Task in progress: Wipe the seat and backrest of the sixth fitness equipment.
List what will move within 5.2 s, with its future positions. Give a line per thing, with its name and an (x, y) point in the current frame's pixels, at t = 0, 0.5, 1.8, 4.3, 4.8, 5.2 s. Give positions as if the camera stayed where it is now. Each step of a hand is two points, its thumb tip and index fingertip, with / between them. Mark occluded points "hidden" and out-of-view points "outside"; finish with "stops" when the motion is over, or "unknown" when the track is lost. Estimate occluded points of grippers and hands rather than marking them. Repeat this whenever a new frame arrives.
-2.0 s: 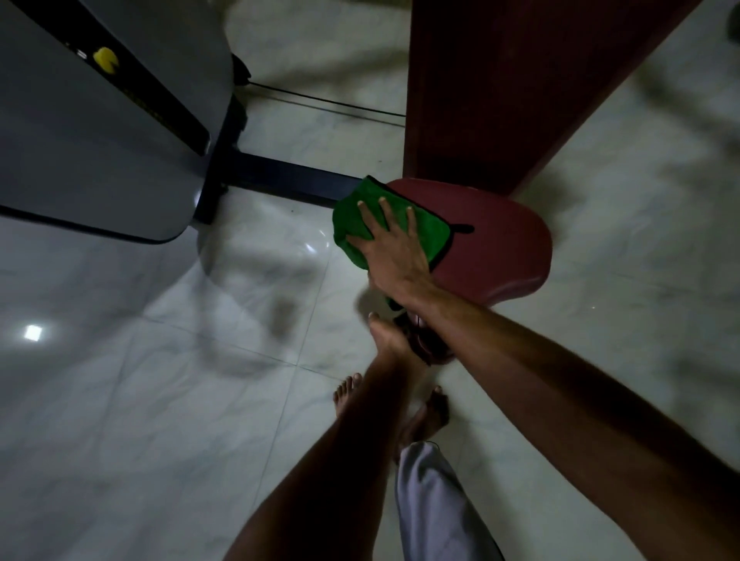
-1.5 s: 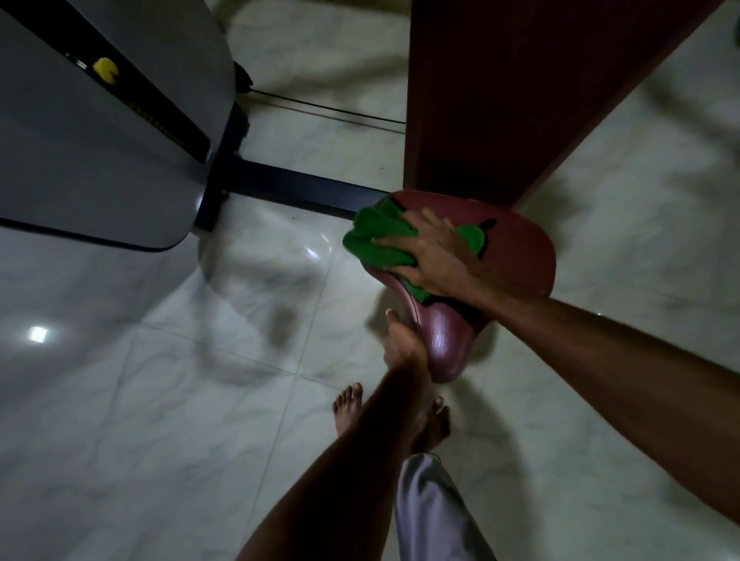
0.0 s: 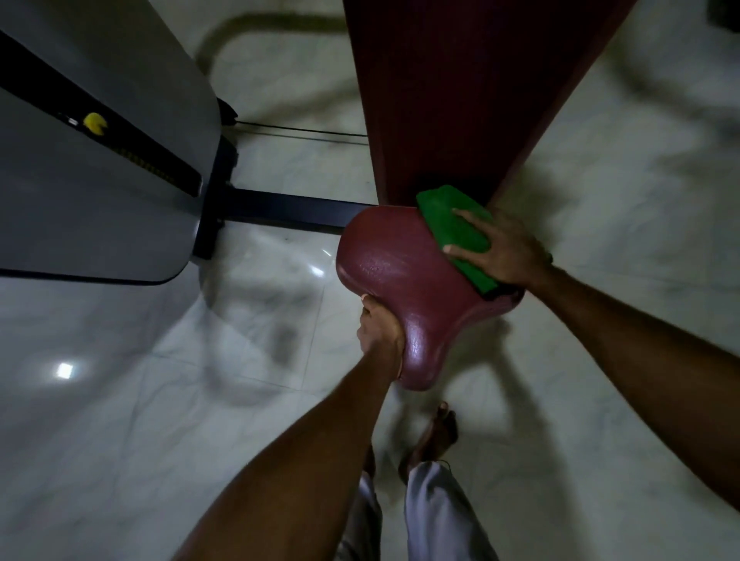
green towel: (462, 235) (491, 301) hidden (409, 161) (418, 130) (415, 101)
right hand: (447, 244)/(459, 212) (457, 306)/(500, 295) unknown

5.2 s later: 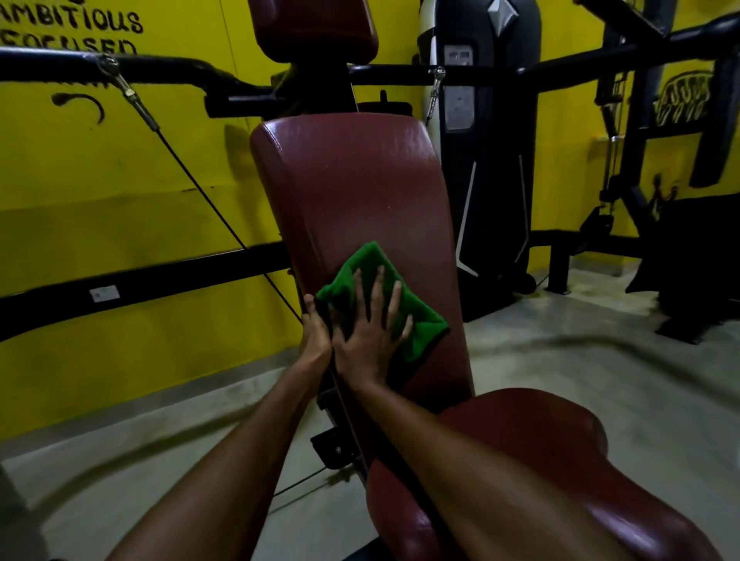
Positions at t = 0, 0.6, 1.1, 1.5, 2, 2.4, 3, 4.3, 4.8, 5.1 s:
green towel: (379, 304) (402, 262) (400, 239) (399, 226) (380, 202) (360, 198) (406, 183) (326, 124) (289, 134) (325, 121)
left hand: (312, 292)/(327, 306) (305, 306)/(304, 306) (300, 302)/(312, 315) (286, 282)/(300, 295) (286, 282)/(298, 298) (286, 280)/(301, 296) (279, 260)/(297, 281) (270, 228)/(284, 245) stops
right hand: (332, 312)/(363, 274) (371, 269)/(391, 236) (373, 245)/(394, 212) (368, 233)/(386, 201) (347, 213)/(358, 177) (328, 229)/(328, 186) (367, 175)/(385, 148) (275, 131)/(283, 106) (273, 173)/(255, 135) (281, 135)/(286, 109)

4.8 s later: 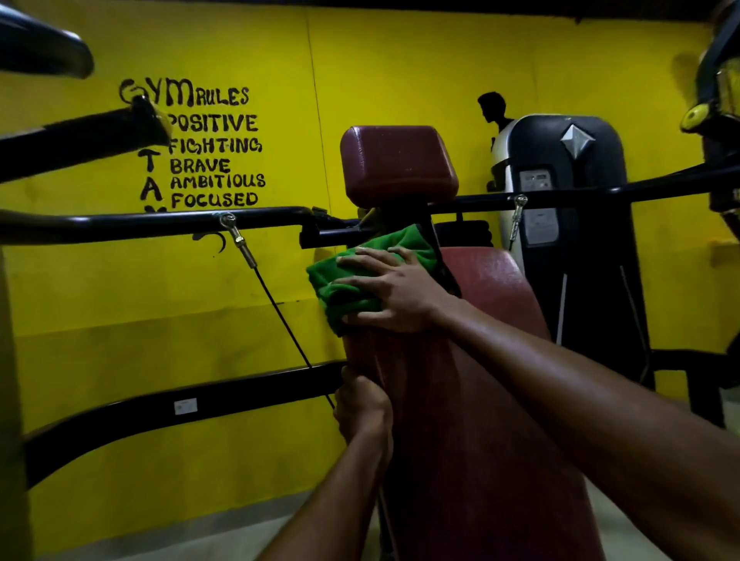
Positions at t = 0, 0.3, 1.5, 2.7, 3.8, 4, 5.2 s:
green towel: (368, 275) (405, 260) (565, 405) outside (387, 341) (362, 276) (456, 252)
left hand: (341, 373)/(356, 384) (340, 369)/(354, 384) (356, 417)/(363, 438) outside (365, 393)/(394, 400) (343, 376)/(369, 386) (337, 357)/(359, 374)
right hand: (348, 315)/(335, 277) (360, 276)/(367, 249) (547, 398)/(580, 410) outside/(448, 514) (357, 391)/(343, 337) (334, 301)/(333, 262) (419, 247)/(439, 240)

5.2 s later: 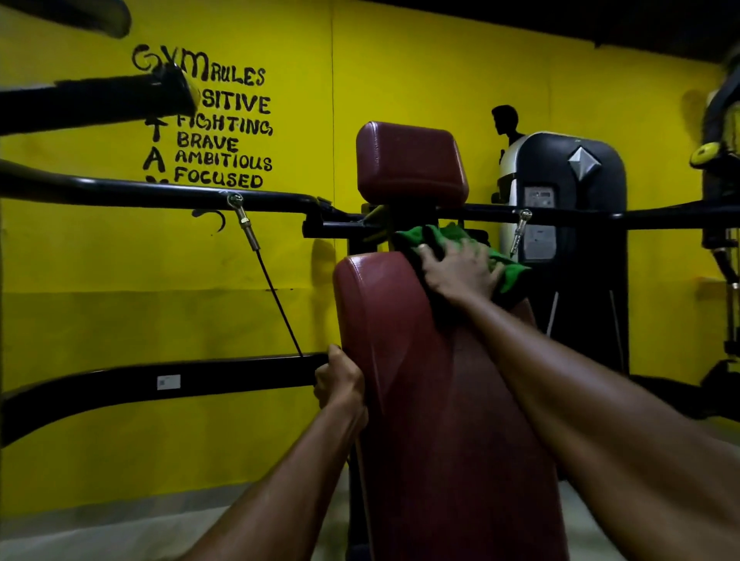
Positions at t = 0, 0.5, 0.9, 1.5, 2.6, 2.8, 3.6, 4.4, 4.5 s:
green towel: (460, 257) (478, 259) (431, 258) (457, 312) (467, 216) (454, 152) (404, 124) (406, 121) (404, 117)
left hand: (333, 348)/(353, 366) (335, 350)/(356, 369) (331, 350)/(350, 367) (328, 356)/(337, 371) (459, 159)/(441, 168) (455, 117)/(435, 117) (348, 112)/(362, 147) (365, 158)/(381, 178) (366, 164)/(381, 181)
right hand: (425, 248)/(445, 244) (445, 254)/(464, 242) (390, 250)/(405, 244) (419, 318)/(433, 288) (527, 172)/(515, 192) (463, 164)/(470, 140) (362, 118)/(378, 119) (377, 105)/(396, 123) (372, 100)/(395, 120)

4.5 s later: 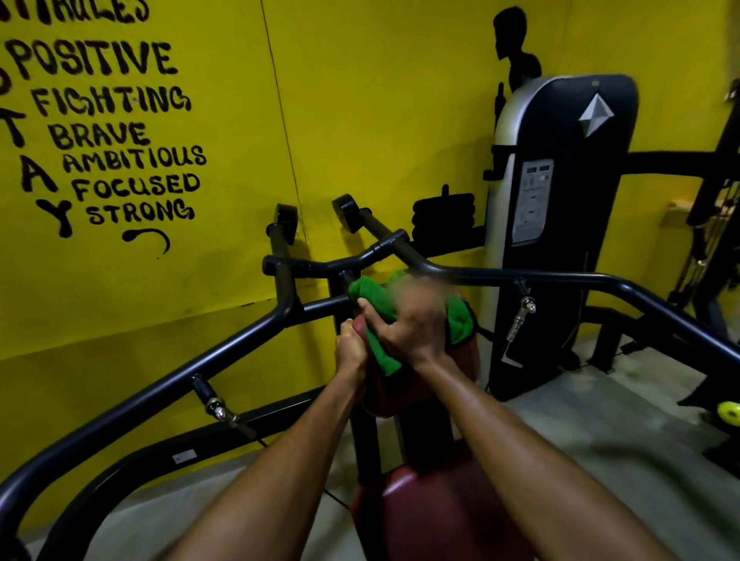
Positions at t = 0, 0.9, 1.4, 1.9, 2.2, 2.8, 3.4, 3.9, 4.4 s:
green towel: (410, 318) (397, 334) (437, 298) (422, 301) (441, 309) (464, 345) (472, 366) (407, 403) (383, 316)
left hand: (358, 317)/(376, 321) (357, 323)/(373, 328) (346, 318)/(362, 322) (349, 317)/(369, 324) (349, 318)/(370, 325) (348, 316)/(366, 325) (350, 322)/(373, 324) (353, 343)/(370, 349) (333, 343)/(364, 346)
right hand: (367, 295)/(396, 302) (371, 344)/(383, 316) (401, 279)/(424, 284) (375, 278)/(402, 289) (411, 283)/(429, 279) (450, 335)/(477, 316) (479, 357)/(478, 369) (368, 406)/(383, 416) (343, 315)/(361, 295)

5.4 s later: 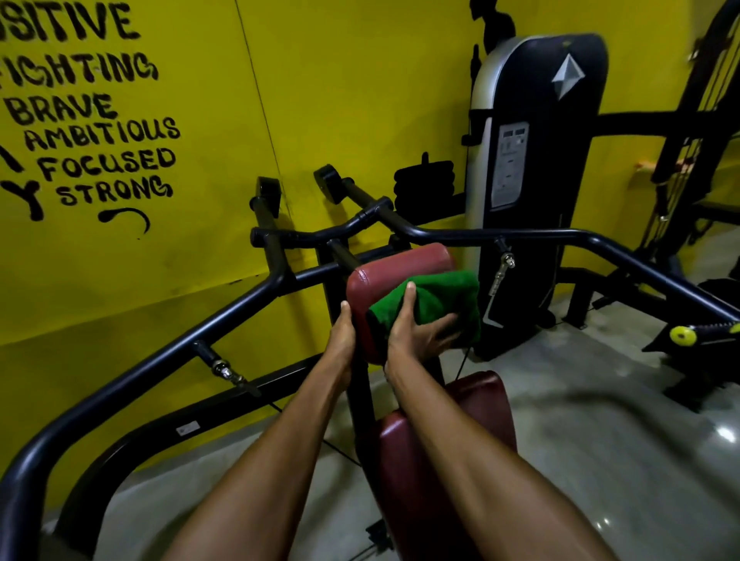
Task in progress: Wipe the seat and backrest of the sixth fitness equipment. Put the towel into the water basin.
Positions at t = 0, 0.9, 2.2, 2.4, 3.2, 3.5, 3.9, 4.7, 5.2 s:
green towel: (428, 305) (444, 416) outside outside hidden hidden hidden hidden hidden
left hand: (346, 301)/(375, 311) (368, 406)/(369, 421) outside unknown
right hand: (411, 286)/(455, 315) (458, 450)/(454, 427) outside outside unknown

